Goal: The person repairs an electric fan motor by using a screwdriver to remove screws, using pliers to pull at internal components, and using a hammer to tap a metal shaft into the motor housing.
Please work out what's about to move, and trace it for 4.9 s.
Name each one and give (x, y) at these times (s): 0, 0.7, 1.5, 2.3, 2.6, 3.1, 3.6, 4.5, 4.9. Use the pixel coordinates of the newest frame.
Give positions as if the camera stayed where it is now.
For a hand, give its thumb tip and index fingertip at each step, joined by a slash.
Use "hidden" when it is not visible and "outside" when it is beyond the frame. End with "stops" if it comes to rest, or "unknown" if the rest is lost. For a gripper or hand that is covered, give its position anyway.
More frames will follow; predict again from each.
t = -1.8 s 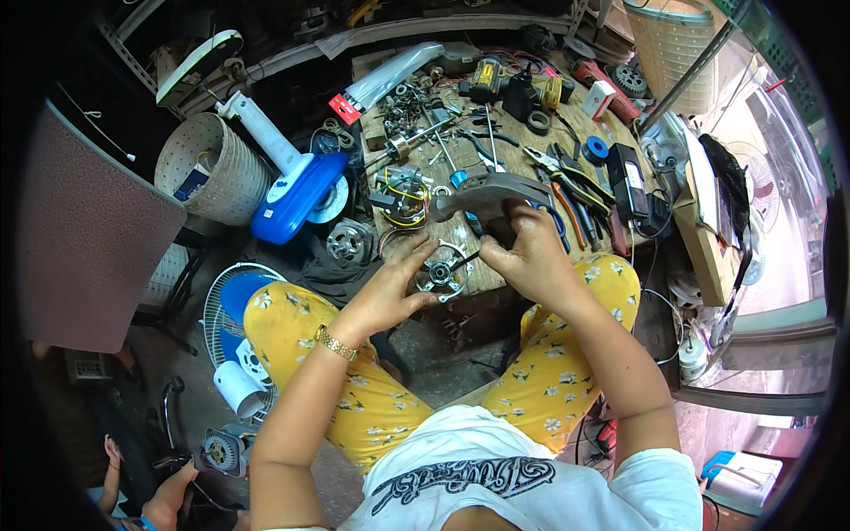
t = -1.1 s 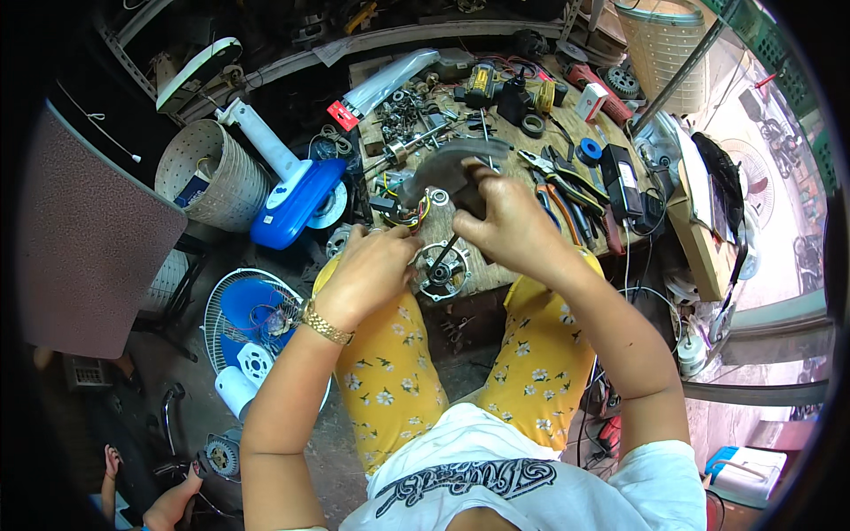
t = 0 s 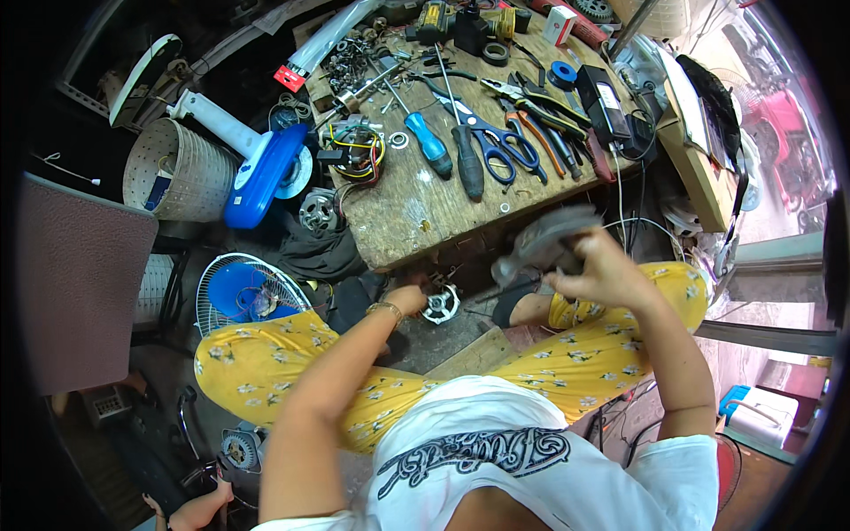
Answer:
claw hammer: (542, 242) (448, 276) (446, 273) (444, 271) (444, 268) (446, 275) (465, 257) (444, 273) (438, 267)
round metal motor end cover: (440, 303) (412, 298) stops
left hand: (422, 302)/(428, 294) (392, 293)/(391, 286) (387, 280)/(383, 277) (379, 275)/(373, 272) (386, 286)/(376, 274) (394, 284)/(386, 273) (401, 274)/(392, 272) (398, 297)/(398, 277) (414, 297)/(415, 283)
right hand: (548, 277)/(541, 248) (446, 296)/(456, 284) (444, 294)/(454, 283) (442, 288)/(454, 280) (436, 287)/(448, 277) (437, 296)/(446, 284) (459, 288)/(473, 272) (434, 296)/(444, 283) (426, 290)/(437, 279)

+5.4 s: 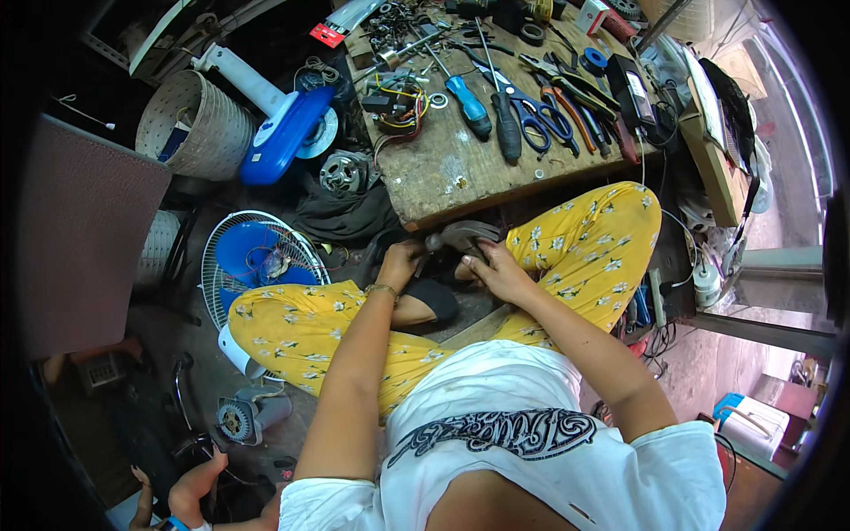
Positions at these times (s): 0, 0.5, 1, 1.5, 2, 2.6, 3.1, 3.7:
claw hammer: (462, 236) (468, 265) (499, 261) (646, 52) (639, 44) (581, 95) (468, 262) (458, 285)
round metal motor end cover: (427, 262) (427, 262) (427, 262) (427, 262) (427, 262) (435, 259) (458, 291) (499, 282)
thin metal shaft: hidden (476, 261) (513, 257) hidden hidden hidden hidden hidden
flat metal bar: (421, 263) (421, 270) (445, 297) (465, 320) hidden hidden hidden (404, 274)
left hand: (422, 257)/(426, 251) (410, 265)/(419, 254) (426, 281)/(429, 276) (474, 334)/(482, 317) (492, 388)/(497, 390) (426, 273)/(428, 261) (443, 300)/(443, 299) (411, 280)/(416, 279)
right hand: (465, 260)/(466, 251) (484, 265)/(479, 244) (529, 264)/(520, 245) outside/(608, 5) outside/(616, 1) (583, 143)/(555, 126) (481, 277)/(478, 262) (459, 281)/(458, 279)

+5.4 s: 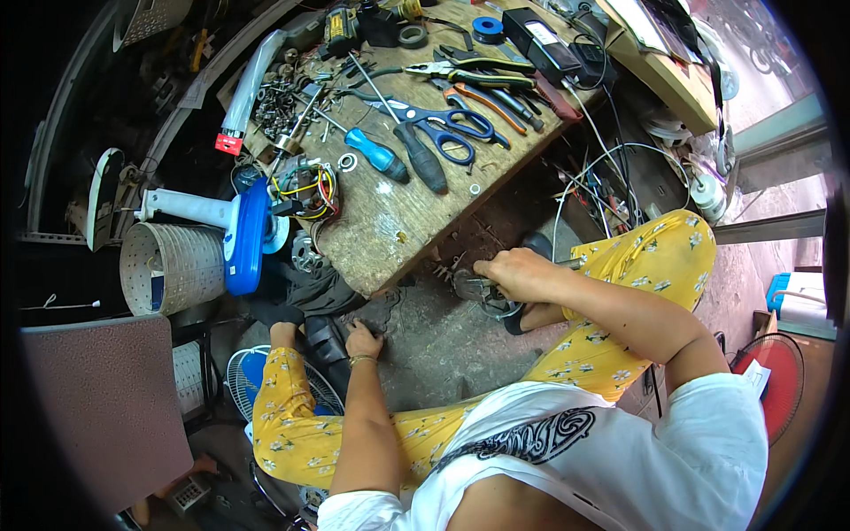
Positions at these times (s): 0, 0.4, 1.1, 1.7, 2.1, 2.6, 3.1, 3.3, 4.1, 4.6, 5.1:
claw hammer: (471, 283) (462, 277) (473, 265) (480, 245) (485, 230) (463, 241) (472, 234) (471, 237) (462, 242) (465, 245) (463, 275)
thin metal shaft: hidden hidden hidden hidden hidden hidden hidden hidden (481, 241) (486, 245) (477, 273)
flat metal bar: hidden hidden hidden (431, 301) (404, 289) (395, 300) (392, 300) (404, 304) (449, 294) (461, 288) (454, 288)
left hand: (378, 338)/(355, 318) (383, 338)/(380, 335) (429, 314)/(426, 310) (428, 305)/(429, 308) (407, 301)/(409, 302) (397, 302)/(392, 310) (409, 307)/(415, 297) (419, 306)/(426, 297) (452, 297)/(456, 288) (462, 292)/(460, 286) (466, 287)/(459, 287)
right hand: (504, 282)/(487, 273) (490, 273)/(475, 266) (478, 285)/(475, 280) (477, 273)/(478, 269) (494, 242)/(488, 235) (478, 249)/(473, 245) (481, 240)/(479, 235) (482, 243)/(477, 238) (489, 259)/(480, 242) (492, 262)/(484, 247) (482, 285)/(477, 269)

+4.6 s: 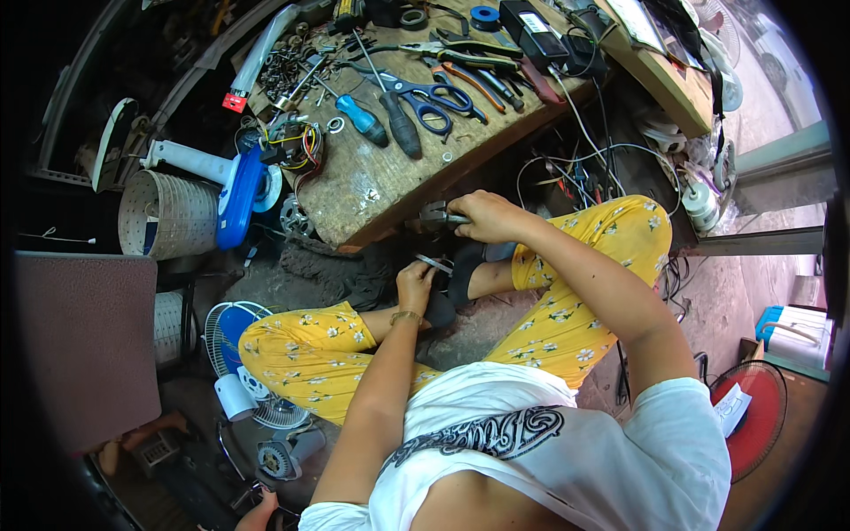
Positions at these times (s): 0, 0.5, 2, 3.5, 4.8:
claw hammer: (437, 215) (433, 246) (424, 245) (413, 253) (416, 282)
thin metal shaft: (457, 218) (447, 246) (430, 268) (427, 283) hidden
right hand: (461, 234)/(455, 220) (450, 257)/(448, 243) (446, 264)/(440, 249) (430, 267)/(429, 251) (427, 286)/(430, 271)

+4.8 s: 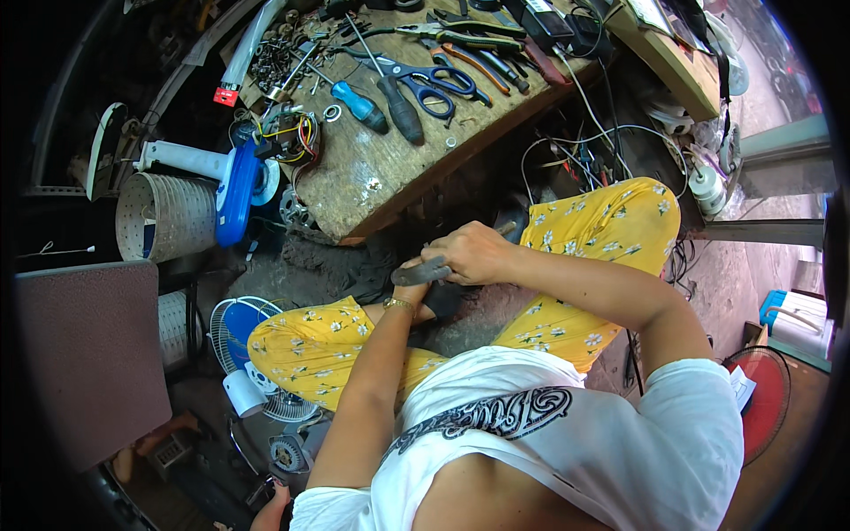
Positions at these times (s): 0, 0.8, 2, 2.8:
claw hammer: (422, 271) (449, 214) (452, 204) (439, 243)
left hand: (434, 268)/(434, 263) (441, 255)/(446, 248) (443, 253)/(443, 244) (448, 256)/(443, 259)
right hand: (435, 274)/(436, 258) (462, 227)/(465, 212) (462, 221)/(465, 209) (453, 250)/(451, 234)

